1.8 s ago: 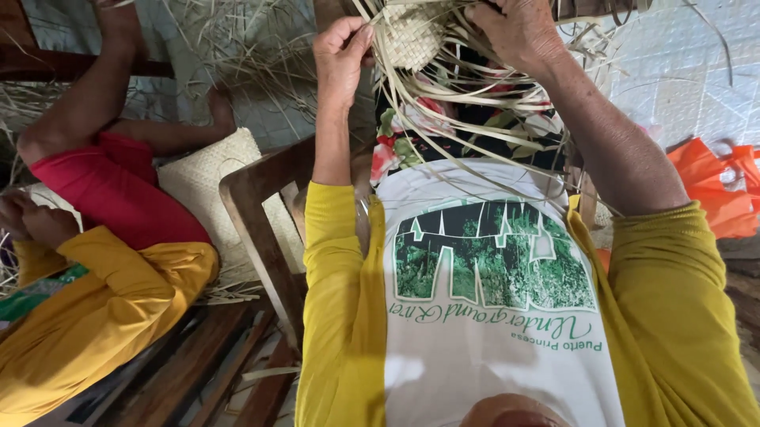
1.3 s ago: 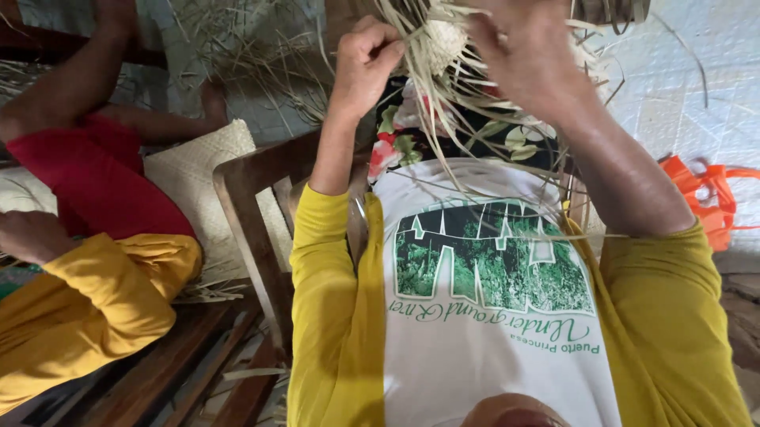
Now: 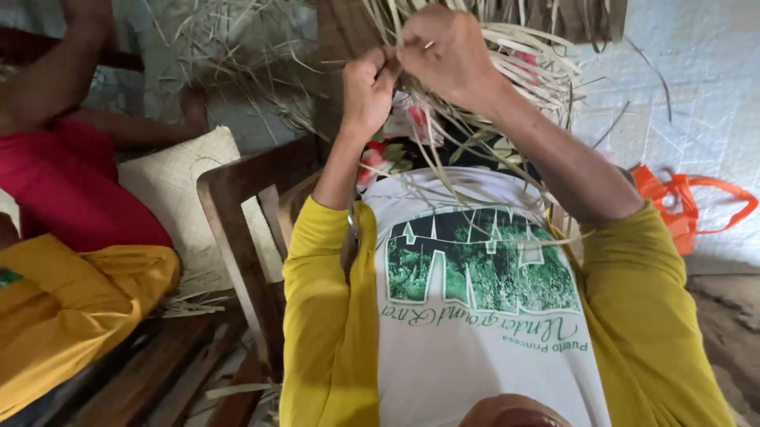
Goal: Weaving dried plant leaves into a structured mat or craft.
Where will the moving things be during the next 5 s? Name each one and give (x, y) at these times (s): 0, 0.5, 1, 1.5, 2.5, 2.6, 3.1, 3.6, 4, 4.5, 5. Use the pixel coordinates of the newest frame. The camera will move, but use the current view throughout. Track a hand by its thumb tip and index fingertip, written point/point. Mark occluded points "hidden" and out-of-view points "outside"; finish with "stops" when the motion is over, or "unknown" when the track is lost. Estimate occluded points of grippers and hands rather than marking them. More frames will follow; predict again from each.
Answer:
left hand: (398, 61)/(385, 80) (404, 60)/(407, 69) (406, 64)/(410, 66) (413, 62)/(393, 83) (406, 62)/(391, 76) (409, 59)/(383, 82) (411, 65)/(386, 82) (404, 78)/(397, 82) (400, 66)/(382, 82) (407, 60)/(389, 84) (398, 52)/(405, 54)
right hand: (408, 49)/(413, 60) (428, 67)/(419, 76) (427, 83)/(424, 91) (410, 50)/(406, 57) (434, 82)/(424, 90) (440, 76)/(430, 86) (430, 82)/(427, 94) (430, 68)/(425, 88) (435, 77)/(430, 92) (393, 159)/(407, 108) (451, 128)/(445, 121)

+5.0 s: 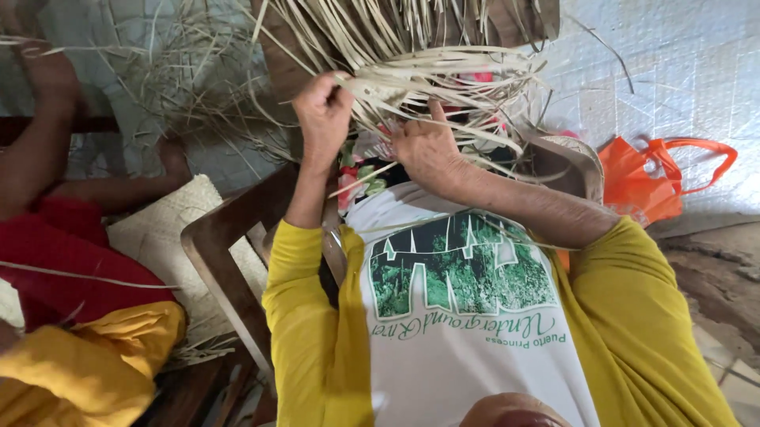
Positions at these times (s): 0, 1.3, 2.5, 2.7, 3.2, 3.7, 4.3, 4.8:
partly woven dried leaf craft with loose strips: (382, 90) (378, 100) (368, 109) (373, 106) (373, 103) (369, 106) stops
left hand: (344, 83)/(350, 84) (367, 99)/(369, 81) (355, 98)/(336, 108) (362, 93)/(353, 92) (349, 82)/(340, 77) (337, 109)/(330, 113) (327, 106)/(327, 116) (347, 112)/(346, 119)
right hand: (413, 143)/(406, 136) (423, 152)/(412, 153) (364, 96)/(368, 114) (366, 84)/(358, 87) (362, 84)/(360, 91) (363, 83)/(358, 92) (376, 102)/(397, 114) (356, 97)/(363, 108)

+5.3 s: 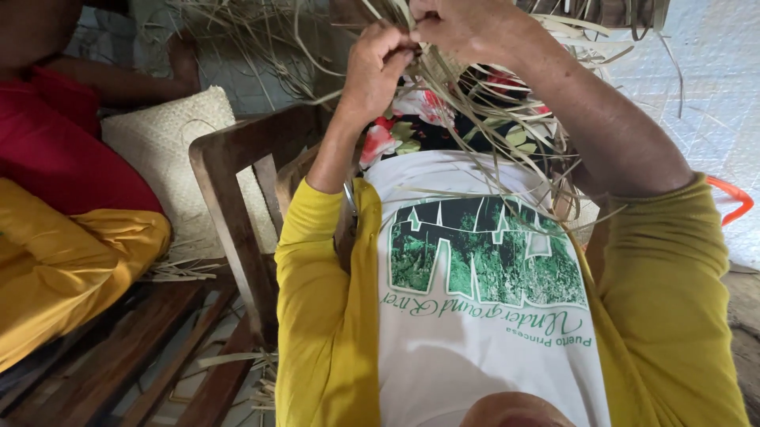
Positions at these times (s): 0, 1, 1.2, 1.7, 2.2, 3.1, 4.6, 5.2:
left hand: (413, 50)/(405, 55) (424, 47)/(423, 47) (425, 54)/(428, 53) (420, 51)/(427, 50) (428, 47)/(421, 64) (435, 45)/(423, 59) (425, 44)/(415, 60) (428, 39)/(419, 57)
right hand: (417, 31)/(434, 44) (455, 46)/(447, 59) (450, 69)/(445, 73) (452, 67)/(437, 80) (439, 26)/(429, 24) (463, 73)/(469, 84) (445, 30)/(464, 38) (447, 116)/(467, 108)

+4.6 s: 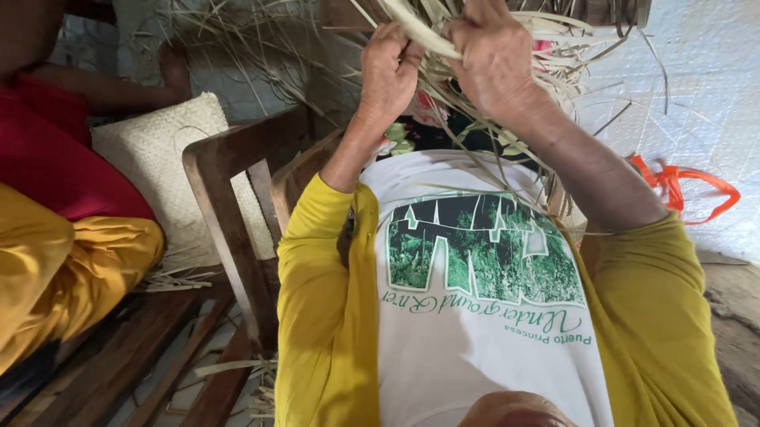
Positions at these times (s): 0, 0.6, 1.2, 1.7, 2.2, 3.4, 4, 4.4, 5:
left hand: (416, 44)/(407, 61) (419, 40)/(411, 57) outside/(334, 6) (427, 46)/(418, 30) (427, 36)/(414, 34) (279, 36)/(256, 77) (406, 53)/(392, 64) (408, 56)/(404, 65) (409, 50)/(405, 56)
right hand: (436, 30)/(455, 37) (441, 114)/(460, 105) (465, 97)/(460, 93) (453, 99)/(455, 105) (443, 23)/(433, 25) (437, 27)/(427, 38) (470, 21)/(444, 18) (418, 37)/(416, 51) (408, 34)/(415, 45)

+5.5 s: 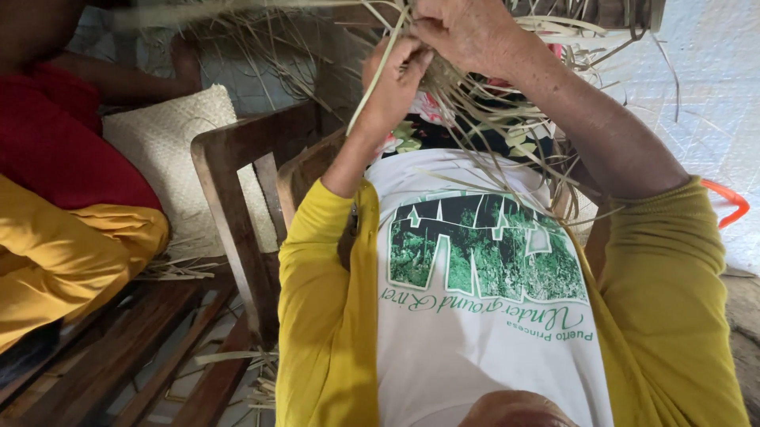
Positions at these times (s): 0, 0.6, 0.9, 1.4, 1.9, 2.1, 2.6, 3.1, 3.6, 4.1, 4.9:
left hand: (424, 50)/(425, 56) (421, 46)/(423, 57) (423, 49)/(428, 40) (432, 50)/(436, 44) (428, 47)/(426, 53) (424, 49)/(429, 50) (432, 47)/(421, 58) (430, 41)/(433, 44) (435, 40)/(414, 62) (431, 48)/(414, 59) (432, 42)/(405, 58)
right hand: (414, 24)/(439, 40) (427, 66)/(430, 69) (451, 56)/(458, 69) (455, 65)/(466, 76) (452, 70)/(448, 81) (449, 48)/(437, 63) (442, 23)/(452, 19) (450, 46)/(462, 54) (467, 49)/(473, 47) (464, 62)/(472, 77) (463, 42)/(479, 59)

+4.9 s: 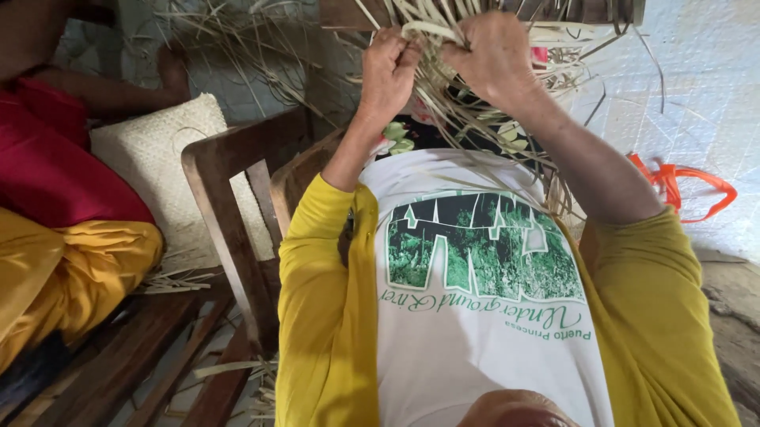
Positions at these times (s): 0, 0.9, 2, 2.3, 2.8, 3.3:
partly woven dried leaf craft with loose strips: (437, 62) (442, 57) (438, 62) (438, 37) (450, 69) (437, 71)
left hand: (418, 44)/(391, 60) (423, 41)/(408, 51) outside/(346, 12) (378, 25)/(383, 36) (420, 37)/(379, 72) (417, 42)/(374, 74)
right hand: (448, 42)/(465, 59) (464, 108)/(465, 91) (446, 99)/(459, 112) (447, 105)/(443, 86) (489, 95)/(481, 79) (576, 59)/(560, 68)

